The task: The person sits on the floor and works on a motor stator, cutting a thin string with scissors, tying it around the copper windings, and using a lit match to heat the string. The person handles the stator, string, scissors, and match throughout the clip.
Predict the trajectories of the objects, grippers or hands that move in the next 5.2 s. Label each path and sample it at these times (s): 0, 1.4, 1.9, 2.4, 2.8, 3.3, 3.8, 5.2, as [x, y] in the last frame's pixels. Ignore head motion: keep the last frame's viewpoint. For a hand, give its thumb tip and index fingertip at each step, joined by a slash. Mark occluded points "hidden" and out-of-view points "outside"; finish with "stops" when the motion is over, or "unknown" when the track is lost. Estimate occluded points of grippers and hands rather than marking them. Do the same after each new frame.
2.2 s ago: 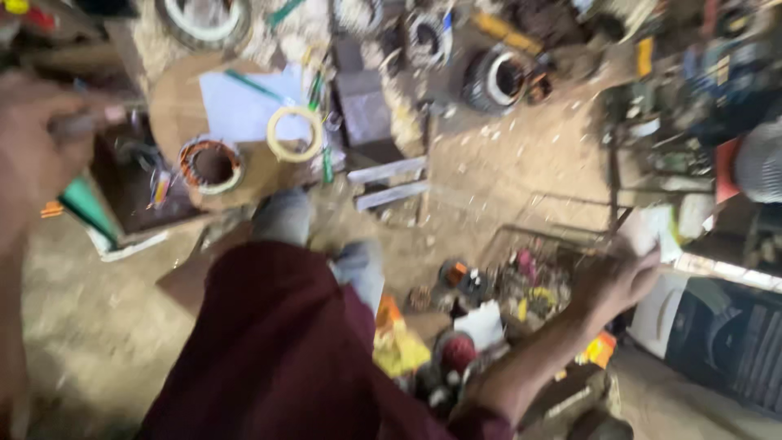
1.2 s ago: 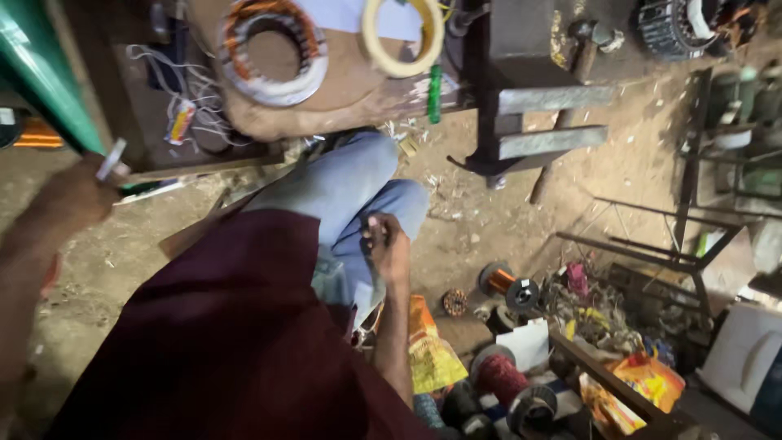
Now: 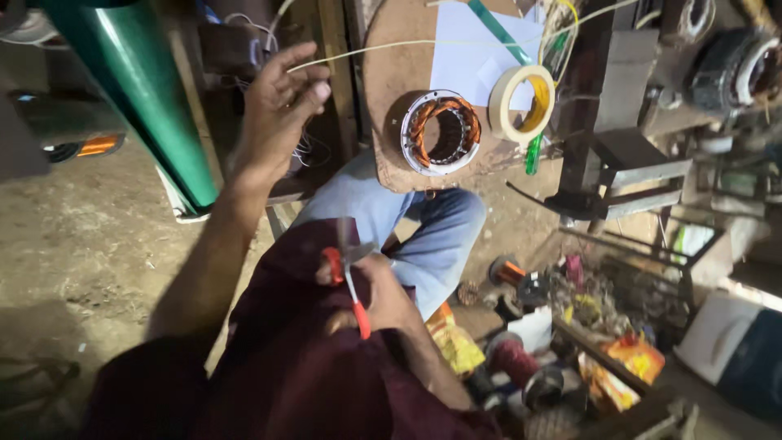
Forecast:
orange-handled scissors: [348, 275] [330, 216] [377, 293] stops
long cream string: [391, 45] [377, 83] [278, 117] stops
short cream string piece: hidden hidden hidden hidden [325, 210] [330, 197] [356, 202] hidden
left hand: [318, 80]/[306, 49] [234, 121]/[221, 89] [371, 198]/[376, 187] [339, 228]/[351, 220] [331, 209]/[327, 191] [330, 193]/[327, 175] [353, 200]/[354, 185] [400, 192]/[409, 192]
right hand: [328, 322]/[329, 274] [306, 259]/[317, 242] [396, 294]/[397, 278] [372, 235]/[374, 220] [371, 219]/[378, 214] [369, 217]/[380, 213] [369, 205]/[392, 182] [398, 231]/[410, 213]

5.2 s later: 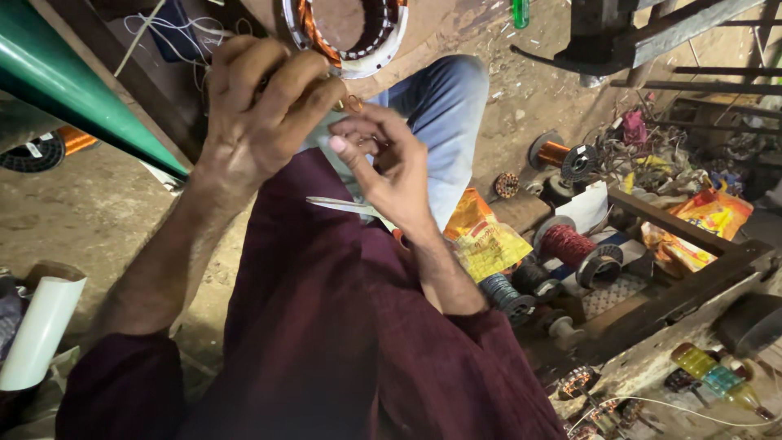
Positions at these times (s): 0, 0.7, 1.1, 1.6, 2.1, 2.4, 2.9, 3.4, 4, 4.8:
orange-handled scissors: [367, 210] [367, 210] [367, 210] [367, 210] [367, 210] [367, 210] [386, 214] [331, 182] [289, 134] [360, 206]
long cream string: [141, 34] [141, 34] [141, 34] [141, 34] [141, 34] [141, 34] [141, 34] outside hidden hidden
short cream string piece: hidden hidden hidden hidden hidden hidden hidden hidden [143, 71] [274, 168]
left hand: [323, 90]/[329, 85] [320, 60]/[314, 53] [324, 91]/[330, 81] [350, 137]/[354, 120] [340, 143]/[354, 122] [341, 142]/[346, 128] [200, 88]/[139, 84] [169, 69]/[157, 48] [141, 76]/[114, 41] [246, 151]/[247, 154]
right hand: [341, 141]/[353, 115] [389, 75]/[398, 66] [389, 114]/[394, 110] [388, 126]/[393, 118] [374, 135]/[375, 127] [411, 190]/[412, 176] [418, 241]/[403, 217] [321, 248]/[310, 202] [265, 206]/[270, 175] [320, 145]/[296, 122]

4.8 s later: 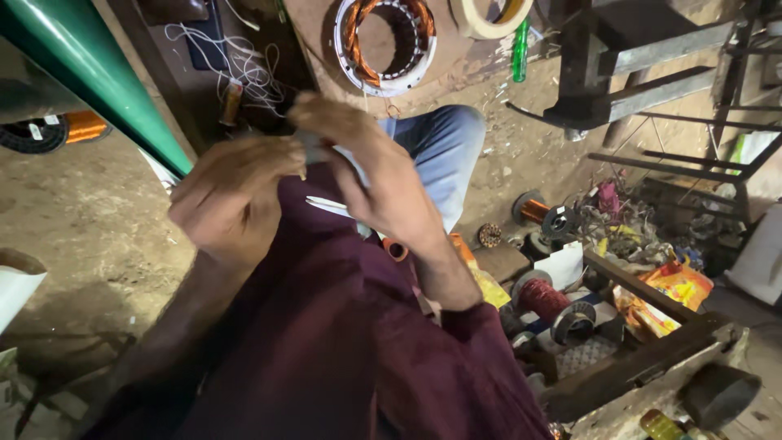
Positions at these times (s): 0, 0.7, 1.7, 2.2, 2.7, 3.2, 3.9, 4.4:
short cream string piece: [301, 169] [249, 101] [243, 105] [240, 107] [272, 122] hidden hidden hidden
small copper-wound stator: [385, 42] [385, 42] [385, 42] [385, 42] [385, 42] [385, 42] [363, 81] [380, 42]
left hand: [277, 150]/[280, 152] [251, 105]/[233, 88] [246, 115]/[226, 105] [254, 120]/[244, 124] [285, 129]/[271, 117] [324, 130]/[342, 116] [323, 114]/[339, 103] [318, 82]/[316, 51]
right hand: [342, 155]/[328, 130] [319, 135]/[326, 122] [322, 132]/[318, 107] [343, 159]/[340, 140] [331, 176]/[335, 120] [404, 159]/[400, 149] [387, 127]/[380, 101] [412, 106]/[423, 89]

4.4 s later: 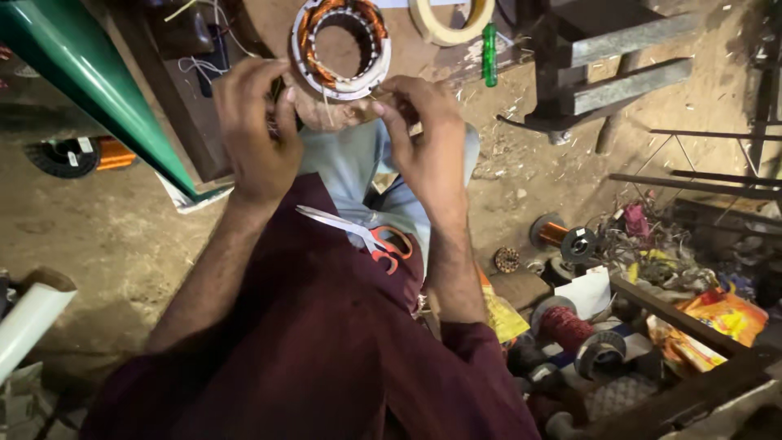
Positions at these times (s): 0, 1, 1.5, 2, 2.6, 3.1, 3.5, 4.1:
left hand: [289, 88]/[283, 58] [289, 78]/[320, 74] [307, 27]/[291, 28] [284, 41]/[285, 26] [294, 61]/[283, 31] [325, 157]/[332, 145] [335, 169]/[343, 155] [319, 167]/[338, 146]
right hand: [378, 106]/[386, 89] [391, 99]/[388, 90] [390, 107]/[389, 97] [392, 109]/[393, 97] [358, 163]/[360, 158] [361, 168]/[359, 159] [357, 188]/[361, 170] [352, 169]/[340, 150]

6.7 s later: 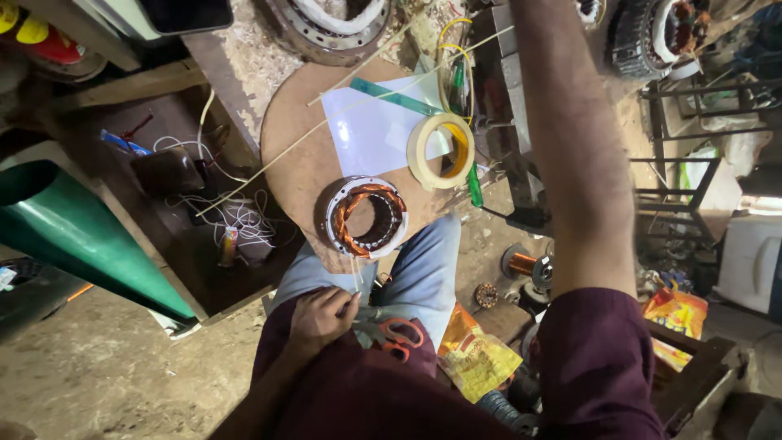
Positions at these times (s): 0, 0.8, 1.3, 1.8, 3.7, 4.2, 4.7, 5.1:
large finned motor stator: [654, 37] [654, 37] hidden hidden hidden [631, 208] [593, 193] [626, 182]
yellow matchbox: hidden hidden hidden [408, 303] [389, 306] [387, 305] [388, 308] [384, 287]
left hand: [358, 296]/[347, 307] [353, 290]/[340, 302] [352, 292]/[338, 305] [385, 308]/[387, 301] [412, 301]/[407, 296] [407, 316]/[400, 311] [416, 325]/[411, 313] [397, 301]/[399, 285]

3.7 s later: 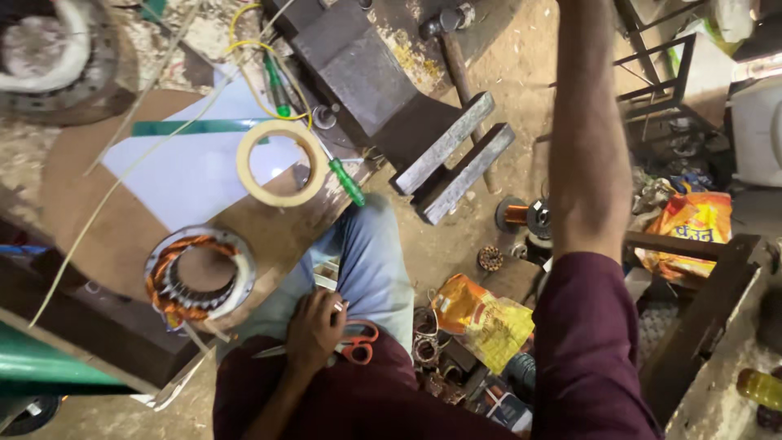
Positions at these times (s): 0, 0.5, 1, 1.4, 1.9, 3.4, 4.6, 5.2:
large finned motor stator: hidden [509, 151] [462, 148] [494, 125] stops
yellow matchbox: [337, 308] [335, 308] [336, 310] [327, 292] [332, 294] [303, 299] [104, 164] [153, 143]
matchstick: hidden hidden hidden hidden hidden [351, 310] [233, 36] outside
left hand: [345, 302]/[338, 299] [343, 318]/[334, 316] [355, 324]/[347, 314] [327, 307]/[327, 290] [314, 294]/[321, 283] [296, 362]/[277, 344] [74, 181]/[31, 155] outside

